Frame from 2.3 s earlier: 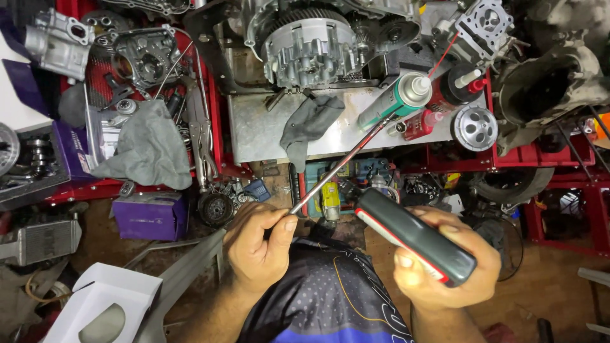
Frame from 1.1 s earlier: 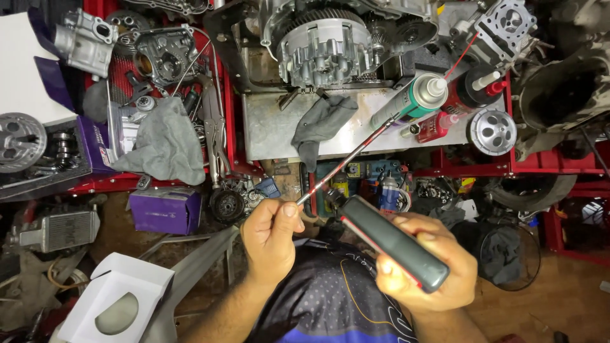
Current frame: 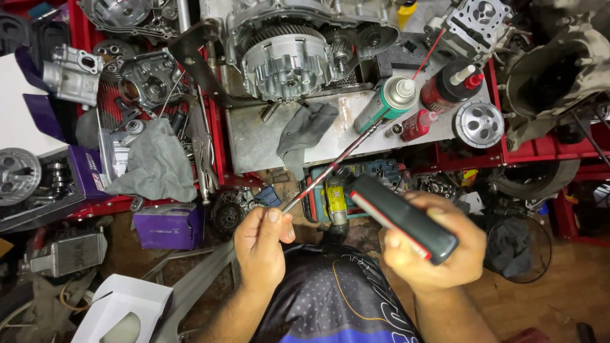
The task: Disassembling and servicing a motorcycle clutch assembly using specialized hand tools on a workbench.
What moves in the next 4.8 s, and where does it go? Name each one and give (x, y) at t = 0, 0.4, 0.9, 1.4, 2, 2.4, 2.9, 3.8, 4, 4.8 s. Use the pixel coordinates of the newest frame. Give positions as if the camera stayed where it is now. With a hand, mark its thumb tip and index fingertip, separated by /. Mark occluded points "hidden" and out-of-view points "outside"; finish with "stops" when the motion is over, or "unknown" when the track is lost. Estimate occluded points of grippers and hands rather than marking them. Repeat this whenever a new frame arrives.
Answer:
black squeeze bottle with red-edged label: (400, 217) (413, 204) (445, 186) (430, 161) (481, 160) (469, 163) (459, 156) (474, 154) (479, 142) (451, 121)
long steel clutch push rod: (332, 167) (330, 166) (329, 165) (328, 166) (353, 171) (344, 173) (336, 169) (296, 154) (292, 151) (284, 143)
left hand: (273, 212)/(284, 229) (274, 210)/(284, 228) (273, 210)/(283, 230) (284, 201)/(293, 220) (312, 210)/(319, 223) (306, 214)/(313, 222) (298, 211)/(304, 215) (272, 205)/(279, 207) (271, 204)/(277, 209) (281, 196)/(288, 197)
right hand: (394, 233)/(437, 213) (402, 224)/(450, 206) (428, 203)/(471, 188) (434, 174)/(447, 167) (455, 177)/(498, 163) (443, 179)/(487, 162) (434, 174)/(478, 157) (474, 168)/(463, 161) (460, 152)/(474, 141) (428, 129)/(449, 123)

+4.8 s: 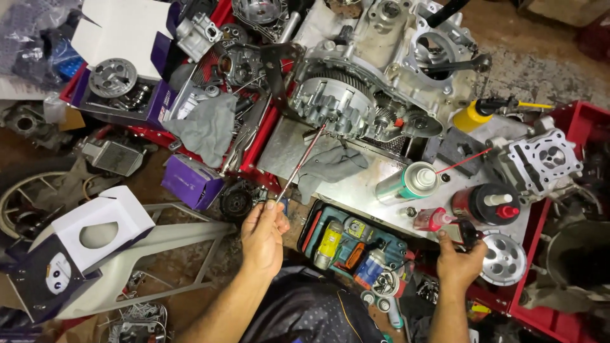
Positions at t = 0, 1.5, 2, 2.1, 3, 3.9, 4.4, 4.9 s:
long steel clutch push rod: (300, 164) (305, 161) (311, 159) (314, 154) (314, 164) (318, 151) (318, 149) (322, 148)
left hand: (272, 203)/(277, 208) (281, 200)/(286, 208) (302, 196)/(292, 204) (303, 189)/(295, 196) (293, 204)/(293, 201) (255, 163)/(254, 182) (250, 154)/(250, 174) (252, 151)/(252, 171)
right hand: (442, 231)/(466, 238) (442, 231)/(472, 238) (439, 240)/(479, 240) (438, 243)/(476, 244) (292, 202)/(306, 206) (304, 166)/(309, 178) (306, 156)/(314, 166) (313, 155)/(315, 168)

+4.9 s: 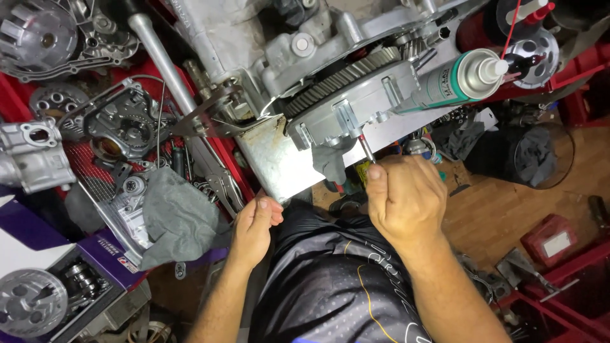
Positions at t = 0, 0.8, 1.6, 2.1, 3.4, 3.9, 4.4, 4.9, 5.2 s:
large light gray rag: (178, 219) (178, 219) (178, 219) (183, 208) (102, 230) (128, 220) (128, 229) (120, 232) (116, 237)
left hand: (262, 199)/(280, 212) (258, 194)/(277, 207) (250, 198)/(265, 205) (181, 208)/(161, 194) (179, 202)/(171, 193) (193, 191)/(187, 187) (194, 194)/(192, 188) (195, 183)/(192, 184) (196, 179)/(187, 178)
right hand: (375, 169)/(377, 174) (357, 149)/(371, 151) (369, 172)/(372, 159) (365, 198)/(366, 185) (346, 191)/(346, 183) (353, 193)/(355, 187) (385, 198)/(384, 188) stops

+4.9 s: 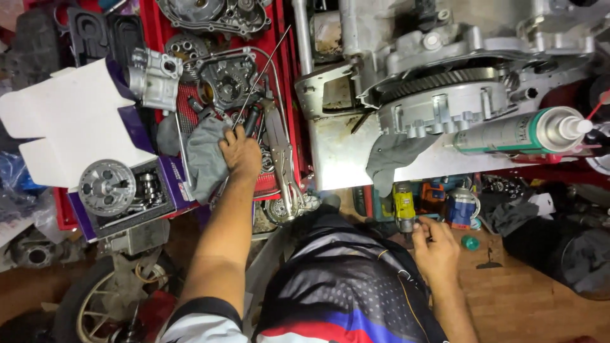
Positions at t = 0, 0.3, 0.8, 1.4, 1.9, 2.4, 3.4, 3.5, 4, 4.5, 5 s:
large light gray rag: (206, 155) (204, 156) (196, 150) (195, 154) (216, 154) (245, 156) stops
short steel rod: hidden hidden hidden hidden hidden hidden (387, 197) (404, 172) (419, 143) (420, 138) (422, 138)
left hand: (255, 152)/(252, 153) (258, 149)/(250, 147) (257, 153)/(252, 151) (247, 175)/(246, 171) (249, 176)/(244, 170) (249, 170)/(244, 169) (383, 187)/(383, 193) (383, 130)/(366, 145) outside outside outside
right hand: (418, 227)/(421, 219) (417, 224)/(421, 217) (408, 222)/(411, 214) (395, 221)/(398, 214) (391, 214)/(393, 206) (387, 211)/(388, 204) (386, 208)/(382, 204) (407, 194)/(403, 195) (424, 161)/(419, 171) (425, 147)/(422, 152) (422, 145)/(423, 147)

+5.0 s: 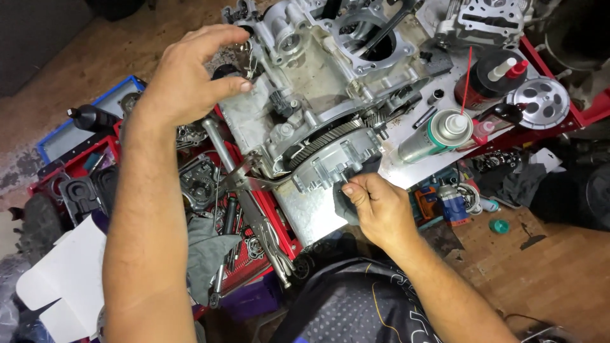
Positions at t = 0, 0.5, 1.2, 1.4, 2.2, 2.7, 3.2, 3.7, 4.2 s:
short steel rod: (346, 181) (347, 179) (361, 180) (375, 218) hidden hidden hidden hidden hidden
left hand: (246, 88)/(247, 35) (261, 78)/(252, 38) (247, 87)/(234, 65) unknown
right hand: (347, 188)/(352, 187) (350, 186)/(355, 186) (369, 188)/(373, 189) (377, 223)/(378, 222) (276, 243)/(276, 234) (346, 196)/(352, 189) (351, 192)/(354, 186) (337, 179)/(342, 178) (342, 179)/(348, 181)

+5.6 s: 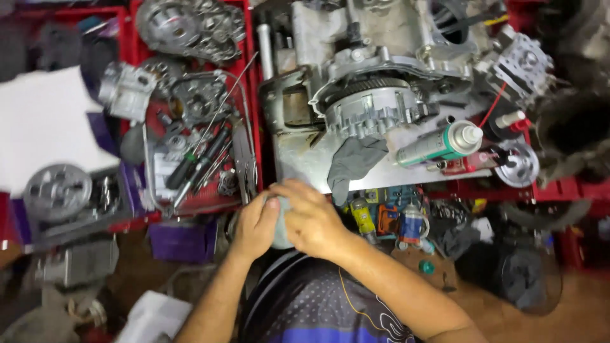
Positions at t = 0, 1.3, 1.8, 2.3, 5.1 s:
large light gray rag: (282, 225) (304, 265) hidden hidden hidden
left hand: (276, 200)/(277, 213) outside outside outside outside

